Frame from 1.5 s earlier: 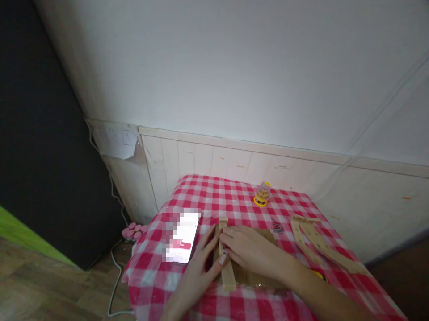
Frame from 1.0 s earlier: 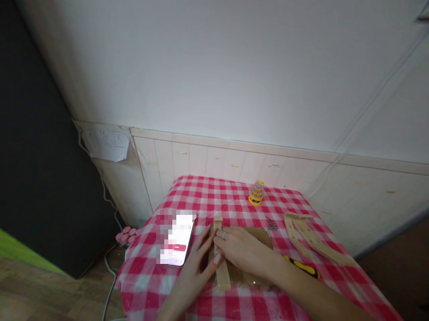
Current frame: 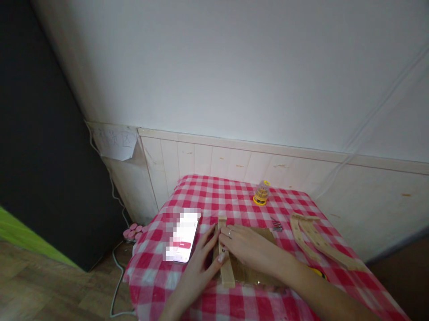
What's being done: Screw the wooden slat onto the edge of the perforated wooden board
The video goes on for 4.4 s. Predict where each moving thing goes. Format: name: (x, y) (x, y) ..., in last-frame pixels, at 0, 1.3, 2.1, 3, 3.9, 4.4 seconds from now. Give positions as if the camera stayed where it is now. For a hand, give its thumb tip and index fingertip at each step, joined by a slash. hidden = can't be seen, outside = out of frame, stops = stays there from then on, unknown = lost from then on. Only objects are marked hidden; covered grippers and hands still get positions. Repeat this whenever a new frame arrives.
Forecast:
curved wooden slat: (304, 243) (304, 243) (304, 243) hidden (313, 247) (322, 247)
small dark metal screw: (223, 251) (225, 248) hidden (276, 219) hidden hidden
right hand: (225, 242)/(219, 246) (218, 250)/(218, 242) (237, 232)/(233, 235) (275, 215)/(277, 214) (309, 247)/(305, 254) (315, 251)/(312, 257)

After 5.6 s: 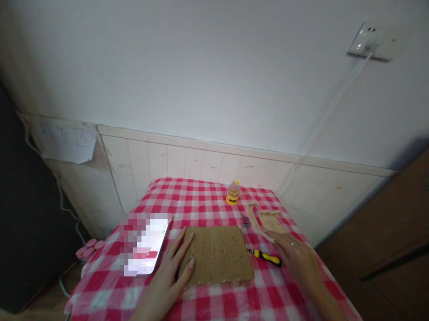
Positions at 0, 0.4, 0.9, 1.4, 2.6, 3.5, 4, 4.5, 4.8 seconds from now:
curved wooden slat: (263, 233) (274, 237) (272, 232) (272, 232) (272, 232) (265, 231) (186, 242) (186, 248) (186, 250)
left hand: (190, 258)/(192, 234) (187, 259)/(189, 232) (190, 260)/(194, 236) (183, 250)/(186, 231) (194, 257)/(197, 232) (206, 265)/(214, 243) (173, 266)/(180, 238) (187, 276)/(186, 241) (189, 280)/(186, 240)
right hand: (275, 239)/(265, 234) (286, 245)/(273, 238) (249, 254)/(239, 235) (237, 255)/(237, 233) (270, 247)/(264, 232) (277, 241)/(269, 233) (191, 261)/(182, 255) (197, 261)/(184, 255) (198, 262)/(186, 258)

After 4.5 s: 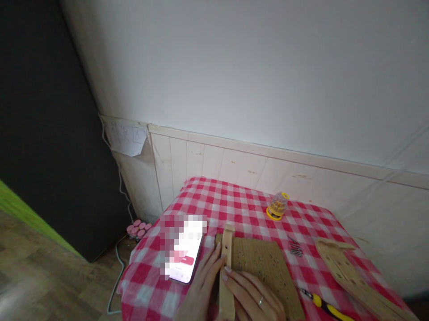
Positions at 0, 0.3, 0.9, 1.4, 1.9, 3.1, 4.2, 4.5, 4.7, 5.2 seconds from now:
left hand: (223, 299)/(223, 258) (224, 304)/(224, 256) (225, 302)/(227, 254) (225, 300)/(231, 257) (232, 300)/(229, 255) (233, 302)/(229, 254) (240, 310)/(230, 253) stops
right hand: (238, 291)/(222, 277) (241, 293)/(224, 281) (237, 295)/(223, 279) (233, 301)/(228, 283) outside/(231, 298) (299, 237)/(300, 243) (228, 242)/(221, 248) (230, 244)/(223, 249) (229, 245)/(222, 250) (228, 247)/(223, 254)

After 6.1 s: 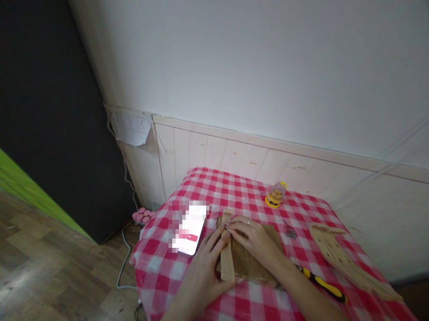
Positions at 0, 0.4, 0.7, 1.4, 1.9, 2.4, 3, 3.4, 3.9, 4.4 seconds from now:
yellow and black screwdriver: (320, 282) (320, 282) (320, 282) (320, 282) (320, 283) (281, 218) (244, 208) (241, 210) stops
left hand: (235, 275)/(231, 232) (237, 278)/(233, 228) (239, 277)/(234, 229) (235, 256)/(231, 228) (232, 256)/(230, 228) (235, 257)/(231, 227) (237, 254)/(232, 229) (237, 258)/(232, 228) (234, 257)/(231, 228) (233, 256)/(231, 228)
right hand: (230, 227)/(222, 230) (230, 229)/(222, 229) (230, 229)/(223, 231) (252, 238)/(244, 218) (341, 293)/(320, 281) (279, 211)/(275, 208) (238, 200)/(239, 205) (235, 201)/(237, 208) (235, 202)/(236, 207) (232, 204)/(232, 208)

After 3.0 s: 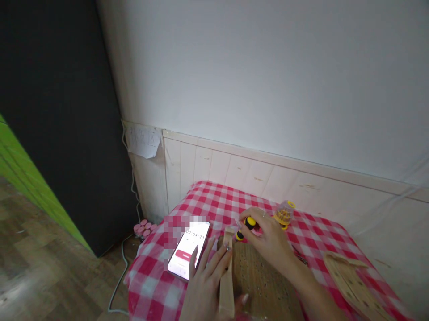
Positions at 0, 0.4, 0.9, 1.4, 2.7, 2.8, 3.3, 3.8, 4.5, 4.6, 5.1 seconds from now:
yellow and black screwdriver: (245, 228) (241, 230) (241, 231) (240, 232) (236, 230) (236, 230) (237, 230) (235, 231) (236, 231) (235, 232) (233, 236)
right hand: (240, 219)/(240, 224) (236, 220)/(238, 227) (236, 221)/(237, 227) (232, 223)/(233, 227) (238, 224)/(224, 223) (244, 216)/(222, 220) (237, 226)/(229, 226) (239, 222)/(225, 227) (241, 219)/(224, 227) (239, 223)/(224, 229) (232, 229)/(216, 222)

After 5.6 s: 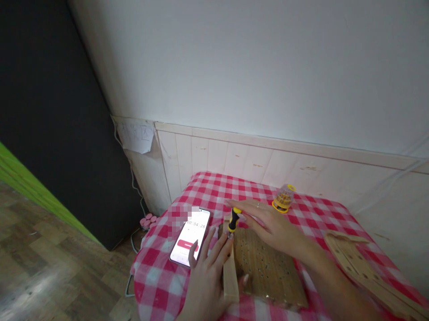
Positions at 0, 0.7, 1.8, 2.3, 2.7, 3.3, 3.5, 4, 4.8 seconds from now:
right hand: (239, 213)/(222, 205) (230, 213)/(225, 211) (238, 215)/(222, 220) (234, 221)/(225, 222) (239, 210)/(221, 221) (234, 219)/(226, 219) (243, 207)/(226, 221) (235, 222)/(227, 220) (235, 223)/(223, 226)

